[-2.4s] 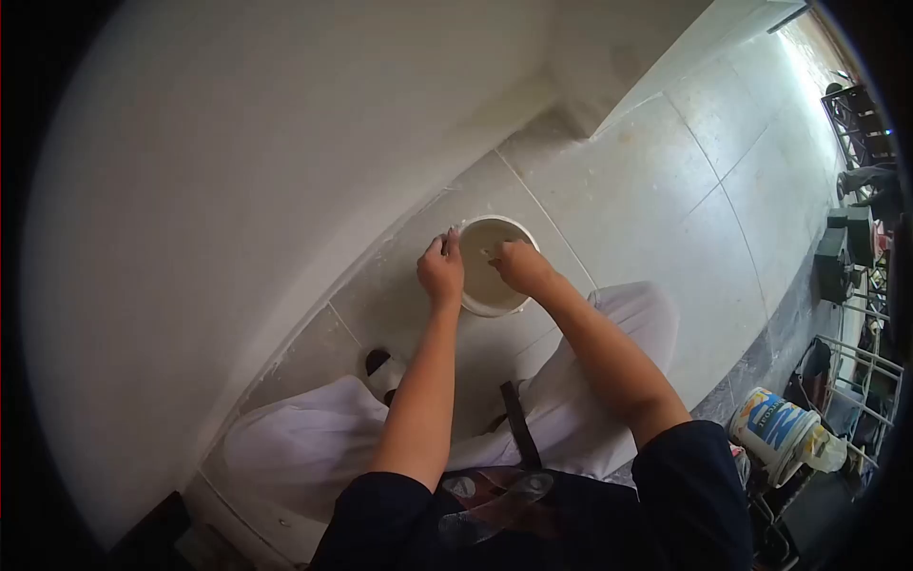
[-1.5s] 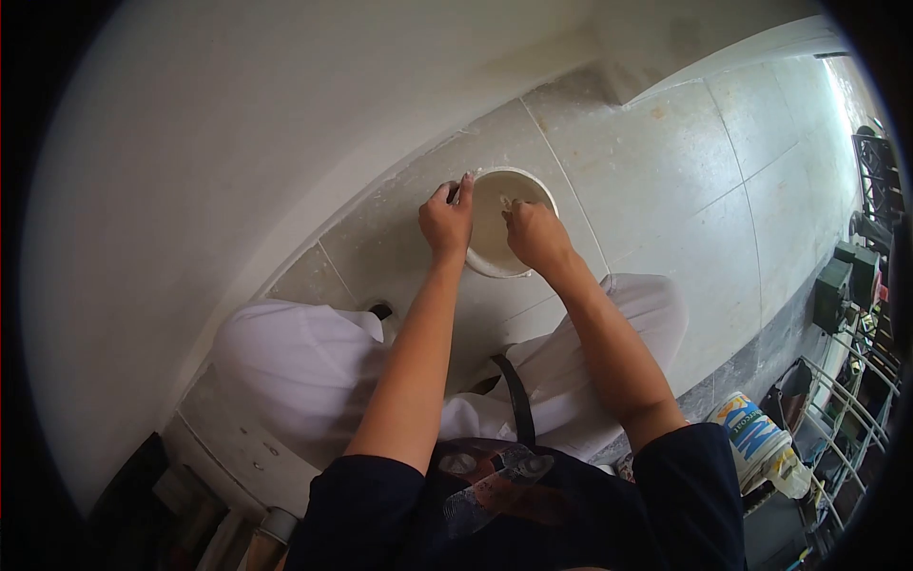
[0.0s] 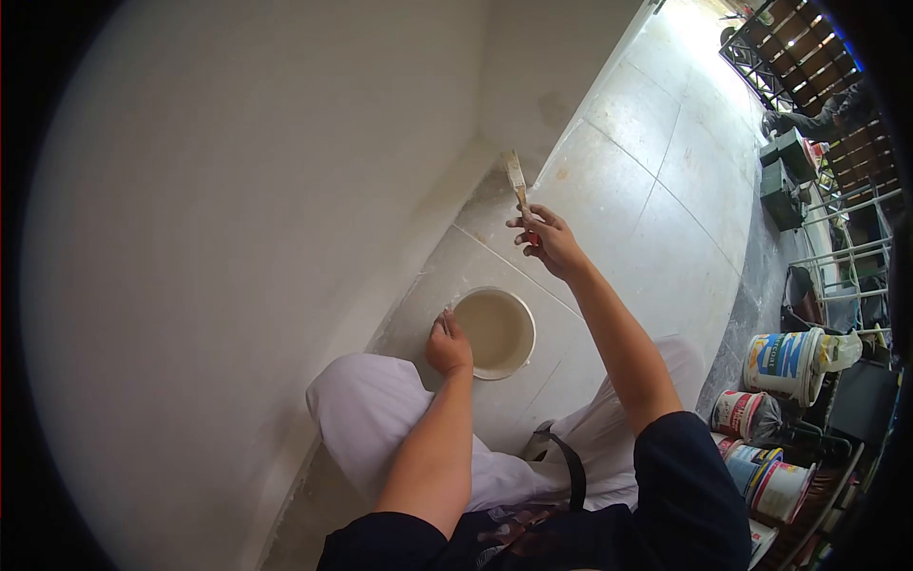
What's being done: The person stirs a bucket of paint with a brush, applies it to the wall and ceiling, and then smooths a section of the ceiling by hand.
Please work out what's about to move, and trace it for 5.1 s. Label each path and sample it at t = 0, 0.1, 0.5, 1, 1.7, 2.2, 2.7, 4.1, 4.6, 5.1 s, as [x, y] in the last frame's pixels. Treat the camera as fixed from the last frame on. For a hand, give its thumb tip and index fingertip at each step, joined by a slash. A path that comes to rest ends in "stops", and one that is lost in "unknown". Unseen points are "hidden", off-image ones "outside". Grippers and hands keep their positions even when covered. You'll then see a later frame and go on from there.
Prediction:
small paintbrush with red-tipped handle: [522, 197] [502, 178] [482, 141] [474, 149] [484, 170] [473, 142] [473, 156] [492, 139] stops
right hand: [526, 214]/[520, 212] [501, 190]/[495, 191] [475, 150]/[467, 153] [466, 152]/[461, 155] [476, 178]/[469, 183] [464, 144]/[464, 147] [465, 157]/[464, 160] [499, 154]/[501, 154] [498, 159]/[498, 159] [493, 160]/[496, 158]

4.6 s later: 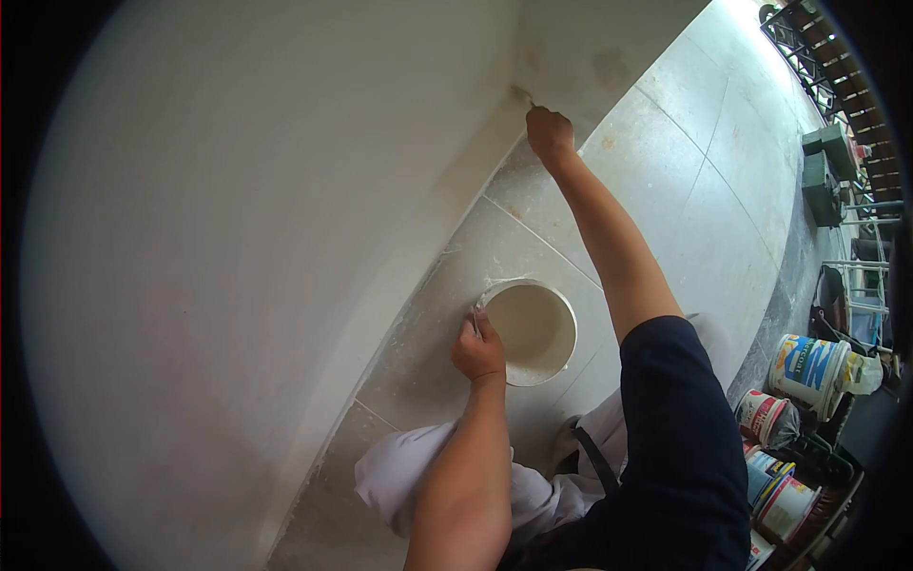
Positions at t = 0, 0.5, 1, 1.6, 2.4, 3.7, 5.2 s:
small paintbrush with red-tipped handle: [529, 101] [529, 106] [541, 99] [551, 63] [585, 278] [529, 324] [581, 322]
open white paint bucket: [525, 333] [526, 332] [525, 332] [527, 333] [527, 333] [537, 328] [547, 307]
left hand: [481, 308]/[472, 310] [478, 305]/[473, 308] [480, 307]/[472, 310] [479, 307]/[474, 309] [480, 308]/[475, 307] [490, 296]/[488, 294] [507, 272]/[503, 271]
right hand: [537, 123]/[537, 123] [531, 124]/[534, 122] [550, 114]/[552, 106] [563, 93]/[563, 77] [612, 285]/[609, 276] [526, 328]/[534, 332] [580, 331]/[580, 319]

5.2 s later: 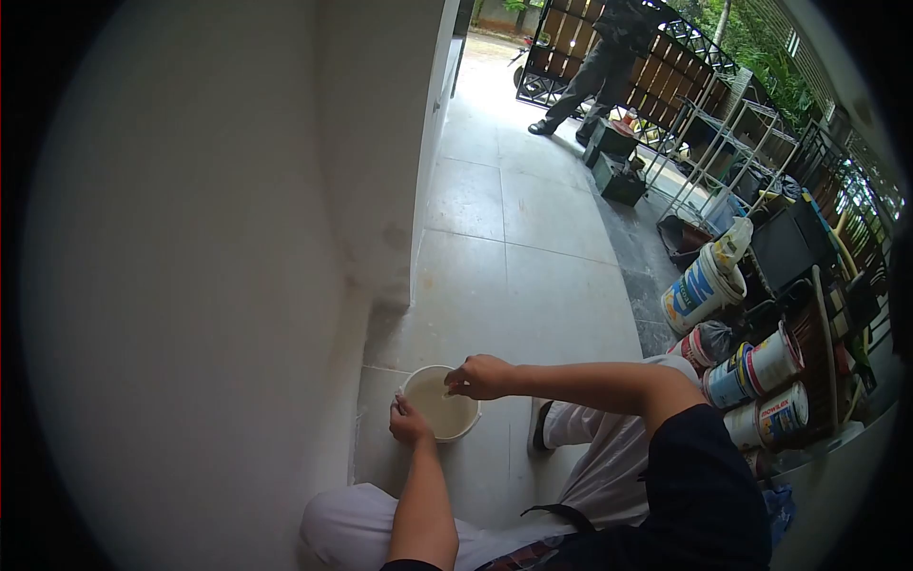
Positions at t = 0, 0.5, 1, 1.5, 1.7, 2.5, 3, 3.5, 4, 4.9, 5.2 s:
small paintbrush with red-tipped handle: [451, 388] [422, 362] [413, 357] [435, 332] [424, 323] [381, 275] [384, 271] [378, 269] [370, 269] [362, 277] [355, 271]
open white paint bucket: [438, 404] [431, 374] [416, 374] [420, 368] stops
left hand: [397, 394]/[397, 399] [388, 362]/[387, 376] [374, 384]/[375, 385] [381, 372]/[381, 371] stops
right hand: [452, 393]/[450, 388] [412, 356]/[411, 354] [410, 337]/[411, 341] [461, 333]/[457, 338] [446, 339]/[434, 337] [384, 302]/[379, 293] [383, 289]/[382, 288] [380, 278]/[378, 285] [366, 279]/[367, 287] [358, 292]/[367, 295] [347, 286]/[354, 296]

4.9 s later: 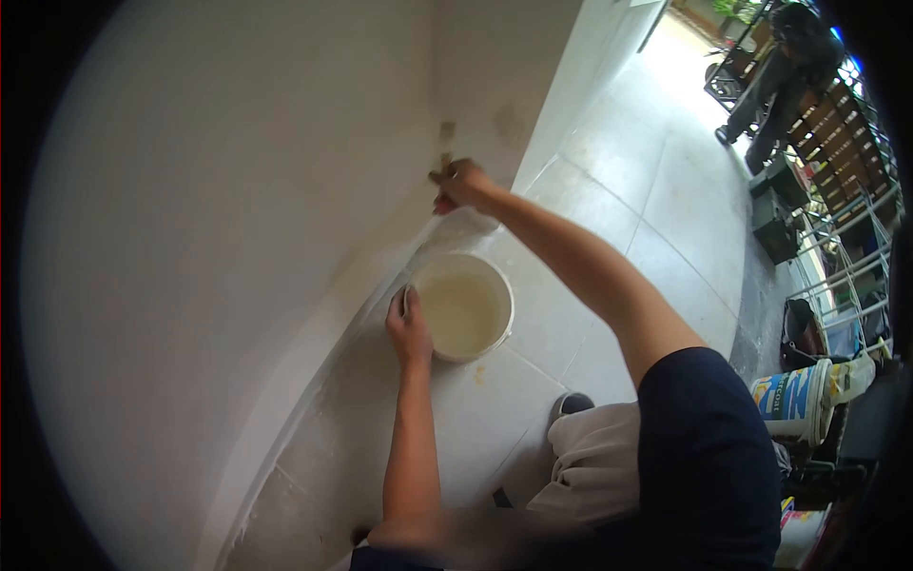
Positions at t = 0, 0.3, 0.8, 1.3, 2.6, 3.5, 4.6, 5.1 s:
small paintbrush with red-tipped handle: [445, 160] [439, 149] [433, 149] [429, 148] [439, 168] [468, 201] [521, 241] [516, 264]
open white paint bucket: [461, 307] [460, 308] [461, 307] [461, 306] [463, 306] [457, 306] [490, 315] [500, 317]
left hand: [412, 289]/[412, 286] [410, 289]/[409, 287] [411, 289]/[407, 286] [410, 288]/[408, 286] [410, 290]/[408, 289] [406, 290]/[410, 287] [462, 277]/[466, 273] [466, 281]/[468, 277]
right hand: [429, 175]/[441, 185] [419, 163]/[424, 178] [414, 160]/[417, 173] [415, 156]/[418, 167] [435, 184]/[437, 197] [471, 207]/[475, 227] [533, 256]/[530, 265] [531, 276]/[529, 285]

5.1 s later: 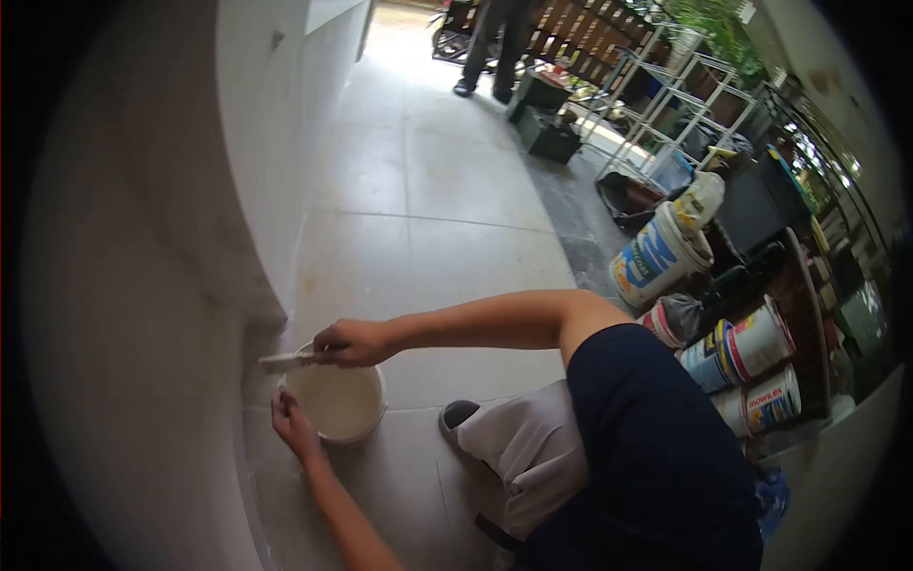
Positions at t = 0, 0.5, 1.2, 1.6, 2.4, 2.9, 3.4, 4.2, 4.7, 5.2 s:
small paintbrush with red-tipped handle: [300, 358] [242, 309] [215, 247] [189, 228] [98, 190] [76, 212] [73, 198] [301, 441] [309, 438] [282, 418]
open white paint bucket: [337, 394] [332, 400] [325, 435] stops
left hand: [285, 391]/[286, 384] [288, 424]/[273, 415] [285, 452]/[270, 438] [246, 460]/[247, 451] [217, 498]/[237, 492] [236, 499]/[251, 492] [240, 482]/[254, 477] [252, 454]/[263, 437] [253, 449]/[264, 434] [255, 446]/[265, 435]
right hand: [316, 361]/[324, 366] [256, 321]/[265, 318] [234, 249]/[234, 245] [208, 218]/[209, 214] [116, 184]/[120, 171] [87, 202]/[90, 195] [81, 194]/[84, 191] [308, 446]/[309, 439] [319, 439]/[321, 432] [276, 405]/[284, 407]

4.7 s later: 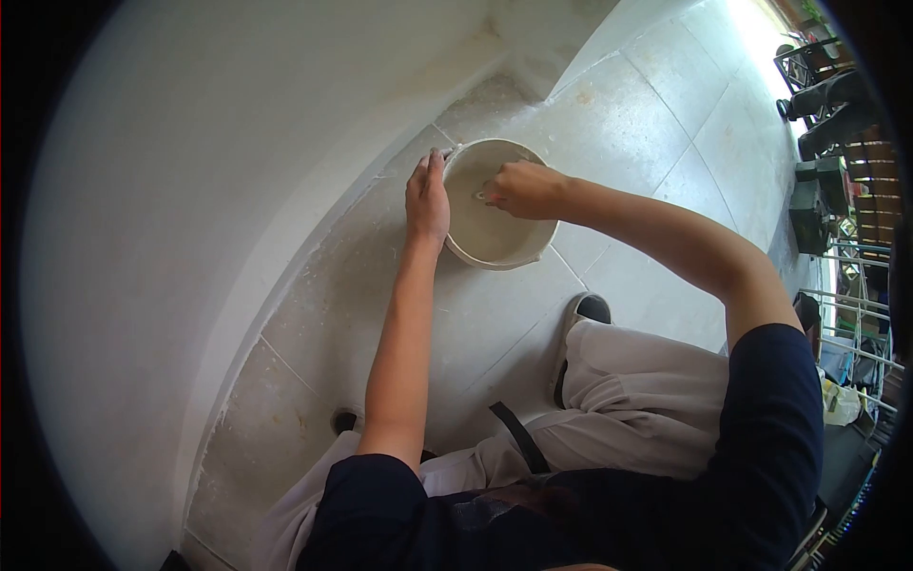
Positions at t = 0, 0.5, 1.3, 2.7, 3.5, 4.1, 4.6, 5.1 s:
small paintbrush with red-tipped handle: [485, 196] [514, 150] outside hidden hidden hidden hidden hidden
right hand: [495, 205]/[499, 202] [527, 133]/[525, 145] outside unknown

